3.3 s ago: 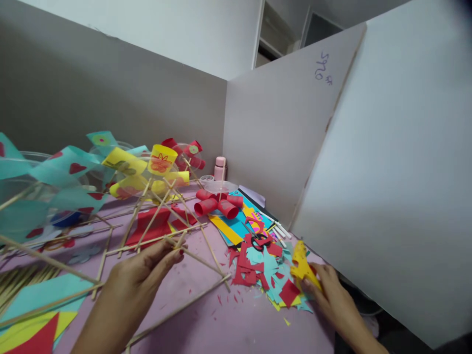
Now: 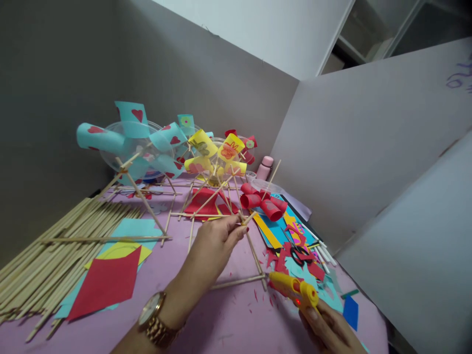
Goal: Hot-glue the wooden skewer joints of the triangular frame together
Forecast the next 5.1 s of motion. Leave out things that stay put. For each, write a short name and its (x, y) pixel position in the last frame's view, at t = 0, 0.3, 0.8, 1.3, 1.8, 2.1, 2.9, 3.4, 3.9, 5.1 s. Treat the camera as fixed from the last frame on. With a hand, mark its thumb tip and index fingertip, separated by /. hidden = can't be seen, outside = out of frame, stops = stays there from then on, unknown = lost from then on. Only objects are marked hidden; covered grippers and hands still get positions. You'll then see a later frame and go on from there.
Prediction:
yellow hot glue gun: hidden hidden (237, 300) (232, 296) (230, 296) (236, 295) (231, 297) (232, 298) (230, 297) (289, 305)

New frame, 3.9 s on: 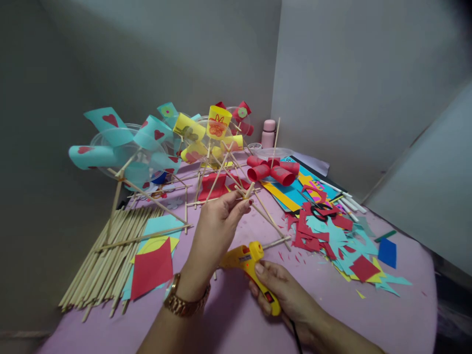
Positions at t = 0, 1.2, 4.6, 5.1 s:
yellow hot glue gun: (249, 264) (311, 259) hidden hidden
right hand: (256, 262)/(253, 279) (314, 273)/(305, 274) unknown

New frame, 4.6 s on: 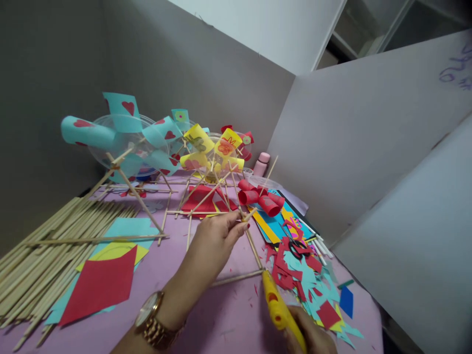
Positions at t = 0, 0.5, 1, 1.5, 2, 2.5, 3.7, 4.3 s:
yellow hot glue gun: hidden hidden (251, 296) (253, 293) (297, 292) (332, 291) (341, 302) (341, 302)
left hand: (247, 224)/(248, 235) (247, 223)/(249, 230) (248, 221)/(249, 226) (247, 218)/(247, 222) (248, 218)/(244, 216) unknown

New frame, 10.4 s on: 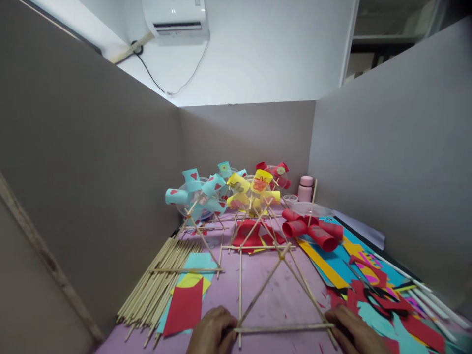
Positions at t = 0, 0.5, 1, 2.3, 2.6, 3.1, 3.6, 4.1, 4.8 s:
left hand: (235, 331)/(239, 338) (236, 327)/(240, 334) (237, 328)/(240, 336) (238, 327)/(240, 336) (238, 326)/(241, 335) (241, 323)/(241, 328) stops

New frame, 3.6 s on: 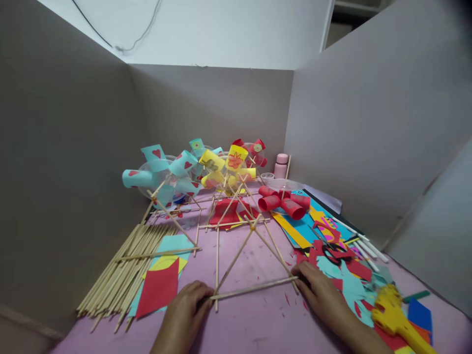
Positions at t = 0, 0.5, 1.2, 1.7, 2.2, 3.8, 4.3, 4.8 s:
left hand: (215, 296)/(216, 300) (214, 296)/(217, 300) (215, 296)/(217, 299) (214, 297)/(216, 301) (215, 295)/(217, 300) (215, 320)/(220, 309) (212, 318)/(218, 309) (209, 310)/(216, 308)

